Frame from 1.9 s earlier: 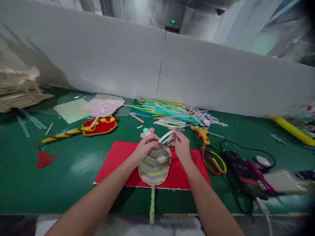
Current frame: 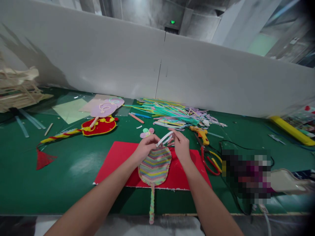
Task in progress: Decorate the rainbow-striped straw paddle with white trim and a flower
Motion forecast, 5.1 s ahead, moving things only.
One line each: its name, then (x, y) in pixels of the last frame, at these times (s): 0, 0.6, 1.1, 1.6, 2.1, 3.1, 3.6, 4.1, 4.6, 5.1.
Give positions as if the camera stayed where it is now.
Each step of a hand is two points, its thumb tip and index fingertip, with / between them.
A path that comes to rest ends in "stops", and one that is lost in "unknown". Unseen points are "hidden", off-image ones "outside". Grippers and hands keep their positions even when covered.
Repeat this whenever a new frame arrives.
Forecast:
thin white tape roll: (166, 138) (169, 135) (171, 133) (165, 136) (162, 140) (163, 135) (162, 135) (163, 136) (166, 133) (185, 134)
left hand: (156, 149)/(160, 145) (157, 143)/(159, 130) (156, 138)/(155, 127) (154, 139)/(157, 137) (155, 141)/(156, 141) (155, 140)/(157, 139) (155, 141)/(156, 141) (154, 140)/(158, 141) (155, 137)/(156, 140) (145, 129)/(145, 130)
right hand: (173, 134)/(168, 128) (176, 130)/(172, 129) (178, 131)/(177, 126) (172, 133)/(171, 128) (168, 135)/(168, 136) (161, 140)/(158, 139) (160, 141)/(157, 141) (161, 141)/(157, 142) (160, 139)/(157, 138) (180, 132)/(177, 131)

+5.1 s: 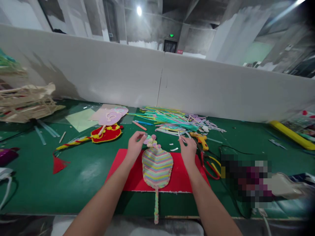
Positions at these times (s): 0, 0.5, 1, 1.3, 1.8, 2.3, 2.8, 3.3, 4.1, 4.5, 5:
thin white tape roll: (185, 140) (173, 142) stops
short white tape strip: hidden (154, 145) (163, 151) (163, 154) (159, 156) (155, 154) stops
left hand: (148, 136)/(148, 137) (149, 136)/(159, 135) (152, 155)/(161, 149) (154, 162)/(160, 153) (152, 169)/(157, 156) (147, 157)/(150, 155) (150, 150)/(150, 154) (150, 153)/(151, 155) stops
right hand: (180, 138)/(177, 137) (176, 138)/(173, 141) (167, 150)/(166, 152) (169, 156)/(167, 158) (164, 156)/(164, 159) (161, 152)/(161, 156) stops

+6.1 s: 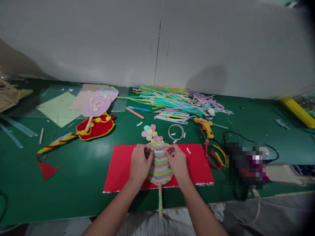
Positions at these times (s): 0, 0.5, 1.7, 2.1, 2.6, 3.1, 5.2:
rainbow-striped paddle fan: (159, 166) (159, 166) (157, 158) (155, 157) (157, 156) (131, 169) (153, 176)
left hand: (151, 151)/(150, 151) (145, 149)/(144, 146) (153, 146)/(150, 144) (150, 146)/(148, 141) (138, 139)/(144, 135) (122, 155)/(130, 152) (154, 157)/(160, 157)
right hand: (165, 149)/(167, 151) (170, 150)/(170, 151) (164, 144)/(167, 140) (171, 139)/(166, 142) (164, 148)/(162, 146) (155, 145)/(152, 143) (146, 133)/(141, 126)

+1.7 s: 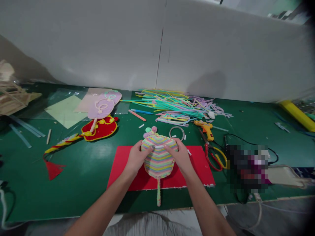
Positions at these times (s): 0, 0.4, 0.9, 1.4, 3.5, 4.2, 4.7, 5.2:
rainbow-striped paddle fan: (159, 158) (157, 158) (159, 155) (134, 168) (155, 175) (156, 183) (158, 191) (155, 181)
pink, purple and yellow flower: (159, 140) (159, 140) (159, 140) (159, 140) hidden hidden hidden (160, 162)
left hand: (154, 146)/(151, 145) (152, 146)/(150, 142) (141, 140)/(147, 136) (125, 155)/(133, 152) (156, 158)/(162, 157) unknown
right hand: (166, 145)/(168, 141) (172, 140)/(168, 143) (165, 148)/(164, 146) (157, 146)/(153, 144) (149, 134)/(144, 127) (157, 137)/(146, 131) (179, 157)/(155, 146) (181, 139)/(159, 134)

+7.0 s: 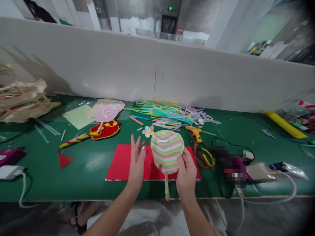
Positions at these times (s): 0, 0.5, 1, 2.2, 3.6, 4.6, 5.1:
rainbow-striped paddle fan: (167, 153) (154, 162) stops
short white tape strip: (163, 140) (153, 151) (153, 152) (154, 149) (156, 149) (154, 150) (153, 151)
left hand: (143, 147)/(133, 136) (147, 156)/(134, 141) (145, 157)/(139, 143) (152, 156)/(150, 141) (153, 150)/(157, 153) (149, 147)/(147, 149) (149, 147)/(147, 145)
right hand: (178, 156)/(179, 146) (165, 160)/(167, 150) (161, 160)/(159, 151) (153, 155)/(153, 153) (159, 151)/(160, 152) (158, 147)/(159, 149) (158, 149)/(159, 149)

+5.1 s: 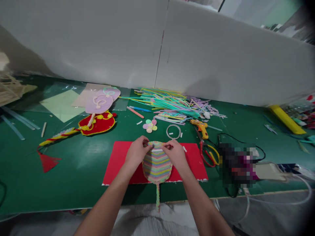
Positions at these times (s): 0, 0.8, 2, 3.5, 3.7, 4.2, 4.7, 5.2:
left hand: (152, 145)/(150, 143) (152, 144)/(151, 142) (151, 145)/(150, 142) (142, 144)/(143, 143) (148, 151)/(148, 151) (150, 151)/(151, 152) (149, 149)/(149, 149) (153, 139)/(150, 135)
right hand: (162, 147)/(163, 148) (163, 147)/(164, 145) (163, 149)/(158, 147) (168, 149)/(168, 148) (161, 150)/(162, 149) (166, 146)/(166, 145) (165, 145)/(164, 147) (165, 148)/(163, 141)

